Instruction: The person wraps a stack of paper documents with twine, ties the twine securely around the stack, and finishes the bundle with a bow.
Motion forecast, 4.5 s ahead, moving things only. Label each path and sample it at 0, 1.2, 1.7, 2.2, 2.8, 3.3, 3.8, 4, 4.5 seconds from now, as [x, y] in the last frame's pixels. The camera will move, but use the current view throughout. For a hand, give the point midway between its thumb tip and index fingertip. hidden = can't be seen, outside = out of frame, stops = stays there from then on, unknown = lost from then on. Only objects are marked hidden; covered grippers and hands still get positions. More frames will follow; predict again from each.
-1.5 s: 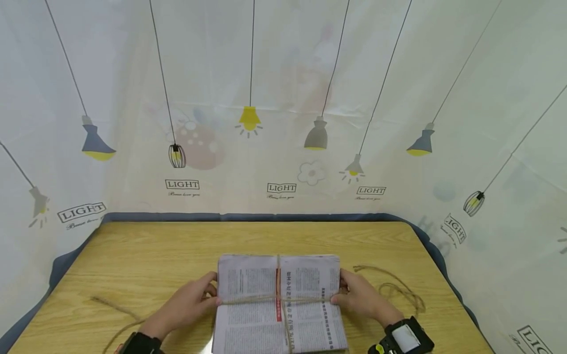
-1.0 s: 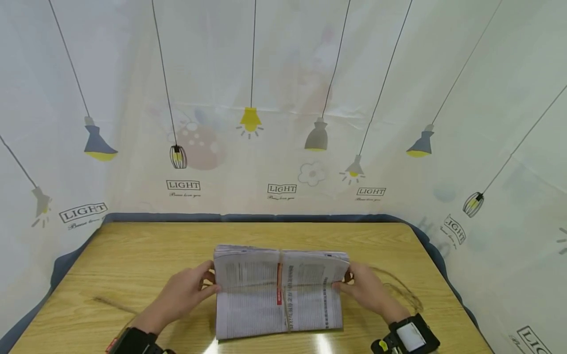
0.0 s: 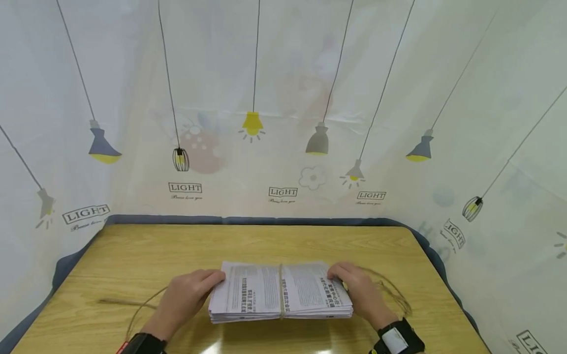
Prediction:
stack of newspapers: [281, 291] [277, 304] stops
left hand: [227, 275] [228, 290] [235, 288] [236, 288] [229, 282] [227, 280] [227, 279] [226, 281] [206, 290]
right hand: [330, 275] [324, 295] [321, 292] [319, 289] [328, 279] [330, 286] [331, 287] [332, 287] [343, 298]

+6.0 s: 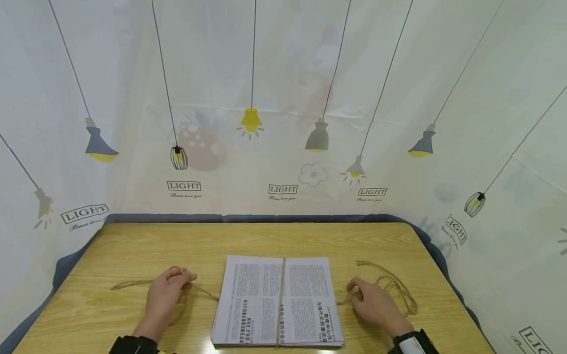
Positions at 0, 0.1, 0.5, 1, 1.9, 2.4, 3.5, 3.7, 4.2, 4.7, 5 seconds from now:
brown twine: [281, 299] [281, 299] [281, 299] [281, 298] [281, 290] [281, 288] [282, 286] [283, 280] [283, 280] [282, 285] [282, 287]
left hand: [195, 266] [193, 261] [191, 243] [213, 234] [276, 268] [284, 282] [277, 284] [268, 279] [251, 280] [253, 288] [254, 291]
right hand: [347, 288] [346, 284] [345, 274] [331, 273] [286, 260] [284, 260] [322, 239] [332, 240] [352, 241] [363, 244] [362, 254]

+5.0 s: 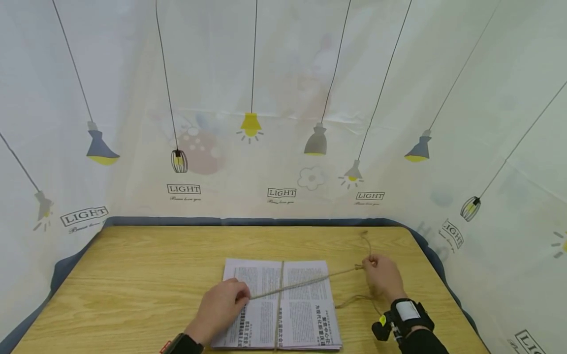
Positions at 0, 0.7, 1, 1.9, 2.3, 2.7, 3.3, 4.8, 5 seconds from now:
left hand: [252, 293] [250, 290] [251, 288] [252, 287] [253, 285] [252, 285] [262, 273] [280, 263] [282, 263]
right hand: [360, 257] [362, 266] [372, 264] [393, 277] [391, 263] [374, 254] [333, 252] [293, 256] [291, 255]

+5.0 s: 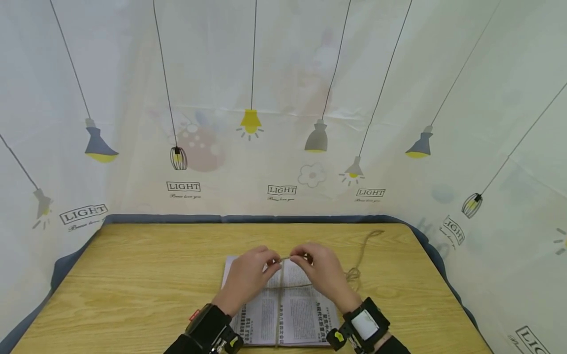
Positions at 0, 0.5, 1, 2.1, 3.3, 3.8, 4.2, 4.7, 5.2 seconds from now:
left hand: [282, 260] [275, 254] [267, 252] [263, 259] [276, 277] [276, 278] [277, 278] [281, 279] [292, 301]
right hand: [291, 253] [299, 254] [278, 315] [276, 308] [284, 301] [287, 300] [292, 303] [300, 303] [299, 300]

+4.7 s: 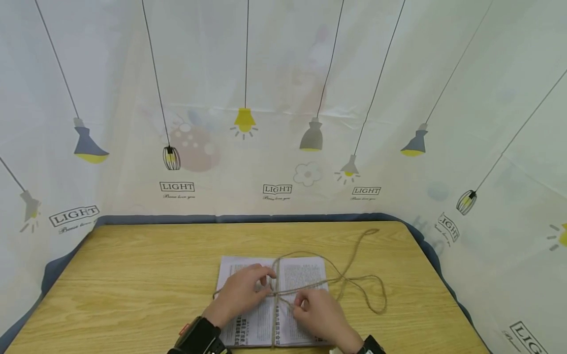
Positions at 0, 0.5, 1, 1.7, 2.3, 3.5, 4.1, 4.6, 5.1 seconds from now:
brown twine: [276, 293] [278, 293] [278, 291] [277, 292] [277, 289] [275, 281] [274, 285] stops
left hand: [276, 279] [288, 301] [284, 302] [279, 307] [265, 298] [218, 290] [237, 337] [231, 331] [224, 298]
right hand: [296, 303] [294, 300] [328, 262] [344, 262] [350, 270] [358, 258] [334, 248] [319, 255] [325, 276]

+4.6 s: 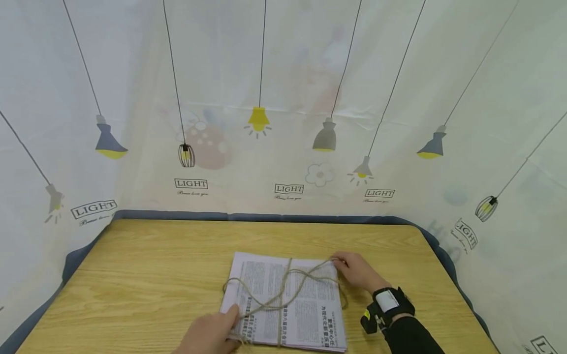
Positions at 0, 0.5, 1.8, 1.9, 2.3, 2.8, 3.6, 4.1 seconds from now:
left hand: [241, 328] [235, 295] [245, 273] [244, 276] [236, 279] [213, 265] [143, 250] [122, 261]
right hand: [330, 257] [336, 278] [324, 319] [325, 316] [329, 303] [338, 290] [356, 277] [364, 278]

